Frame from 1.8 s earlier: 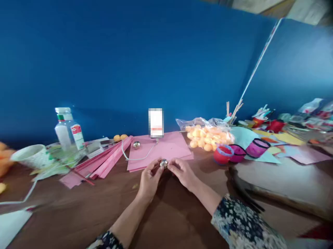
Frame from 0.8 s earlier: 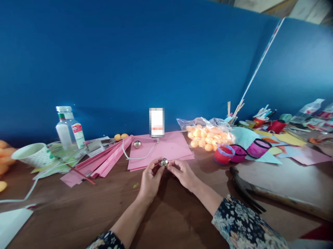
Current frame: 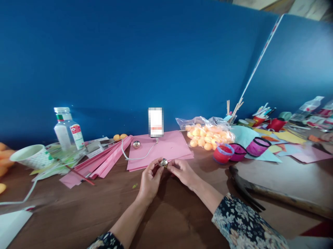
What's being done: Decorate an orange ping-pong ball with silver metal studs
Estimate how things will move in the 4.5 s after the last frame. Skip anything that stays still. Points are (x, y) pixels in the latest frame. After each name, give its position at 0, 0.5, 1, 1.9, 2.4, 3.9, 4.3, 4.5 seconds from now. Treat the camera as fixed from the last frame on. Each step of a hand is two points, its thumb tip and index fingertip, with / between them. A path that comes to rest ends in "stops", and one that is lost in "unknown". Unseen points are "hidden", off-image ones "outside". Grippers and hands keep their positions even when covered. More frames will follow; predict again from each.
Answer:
left hand: (164, 167)/(163, 159) (164, 167)/(163, 159) (164, 168)/(163, 159) (162, 166)/(162, 159) (162, 166)/(162, 160) (156, 162)/(158, 157) stops
right hand: (168, 167)/(169, 169) (168, 167)/(168, 168) (168, 166)/(167, 168) (165, 172)/(166, 161) (167, 169)/(165, 158) (173, 145)/(173, 148) unknown

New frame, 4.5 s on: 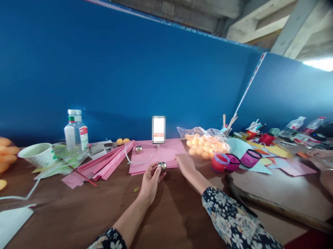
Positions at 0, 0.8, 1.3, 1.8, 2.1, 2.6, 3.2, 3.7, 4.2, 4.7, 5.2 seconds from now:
shiny silver studded ball: (162, 166) (166, 166) (166, 166) (166, 167) (166, 167) (165, 167) (166, 168) (167, 167) (166, 169) (165, 173) (163, 174)
left hand: (160, 167)/(160, 163) (165, 170)/(163, 163) (166, 171)/(163, 161) (165, 171)/(162, 162) (165, 171)/(163, 162) (166, 171)/(163, 163) (167, 172)/(165, 163) (164, 170)/(164, 163) (160, 167)/(165, 164) (167, 170)/(170, 172) (163, 168)/(163, 165)
right hand: (177, 161)/(176, 162) (173, 170)/(171, 171) (172, 170)/(170, 172) (172, 170)/(171, 172) (172, 170)/(170, 173) (171, 171)/(171, 173) (172, 170)/(170, 171) (171, 170)/(171, 165) (168, 175)/(170, 166) (169, 181)/(166, 168) (164, 183)/(170, 161)

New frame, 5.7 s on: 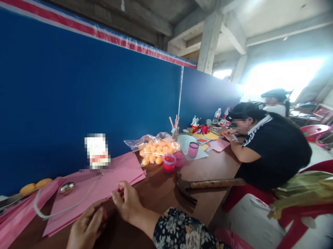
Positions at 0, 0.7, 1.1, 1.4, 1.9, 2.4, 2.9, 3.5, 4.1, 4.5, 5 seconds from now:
shiny silver studded ball: (96, 213) (93, 214) (80, 225) (85, 223) (90, 212) (79, 223) (74, 232) (77, 226) (83, 218) (90, 213) (102, 201)
left hand: (107, 208)/(107, 201) (90, 206)/(95, 199) (88, 206)/(91, 200) (96, 206)/(97, 208) (84, 208)/(90, 197) (79, 209)/(84, 214) (76, 217)/(80, 213) (78, 209)/(83, 212) (80, 206)/(88, 204) (84, 200)/(93, 206) (97, 202)/(102, 192)
right hand: (114, 194)/(117, 188) (119, 192)/(119, 188) (117, 193)/(117, 188) (116, 194)/(116, 188) (117, 192)/(115, 189) (116, 194)/(115, 192) (114, 196)/(113, 198) (113, 197)/(113, 200) (115, 197)/(111, 197) (114, 198)/(111, 197) (109, 202)/(108, 187)

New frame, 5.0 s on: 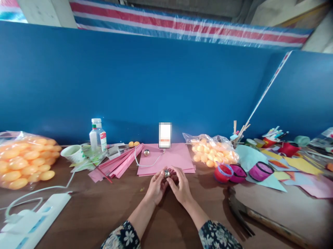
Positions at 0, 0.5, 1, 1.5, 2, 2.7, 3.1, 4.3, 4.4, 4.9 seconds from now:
shiny silver studded ball: (166, 174) (170, 172) (171, 171) (170, 171) (172, 171) (174, 173) (174, 175) (173, 174) stops
left hand: (164, 172)/(166, 167) (166, 173)/(168, 167) (165, 172)/(169, 169) (165, 172)/(168, 171) (167, 173)/(170, 171) (171, 176)/(170, 176) (174, 179)/(173, 171) (172, 178)/(173, 174) stops
right hand: (171, 178)/(172, 167) (175, 174)/(173, 170) (177, 172)/(172, 171) (176, 172)/(173, 168) (178, 172)/(174, 168) (180, 171)/(174, 175) (180, 171)/(174, 179) (181, 171)/(173, 174) (179, 172)/(173, 175) (177, 173)/(174, 172)

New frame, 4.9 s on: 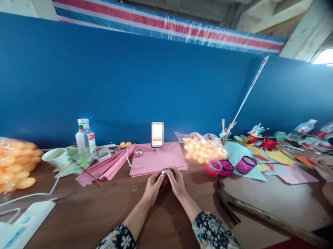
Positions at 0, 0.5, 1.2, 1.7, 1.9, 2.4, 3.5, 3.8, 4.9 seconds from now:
shiny silver studded ball: (165, 172) (165, 170) (165, 169) (162, 172) (163, 172) (151, 168) hidden hidden hidden
shiny silver studded ball: (139, 152) (139, 152) (139, 152) (139, 152) (139, 152) (139, 152) (140, 151) (140, 152) (200, 168)
left hand: (164, 174)/(166, 171) (164, 175)/(163, 166) (163, 171)/(162, 164) (162, 173)/(162, 165) (161, 173)/(161, 165) (153, 168)/(152, 161) (144, 154)/(139, 152) (143, 153)/(137, 155) (199, 171)/(199, 166)
right hand: (170, 171)/(167, 171) (170, 171)/(167, 165) (166, 173)/(165, 166) (165, 177)/(163, 168) stops

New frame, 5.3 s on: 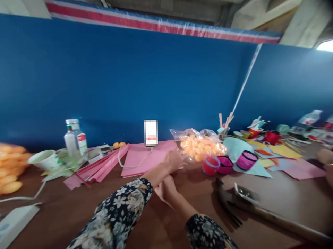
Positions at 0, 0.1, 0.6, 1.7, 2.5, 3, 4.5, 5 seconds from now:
shiny silver studded ball: (179, 159) (174, 158) (138, 146) (139, 144) stops
left hand: (187, 165)/(187, 158) (174, 161)/(174, 155) (138, 148)/(137, 146) (137, 146)/(136, 143) (135, 145)/(137, 145) (137, 146)/(139, 146) (171, 186)/(175, 178) (170, 187)/(173, 179)

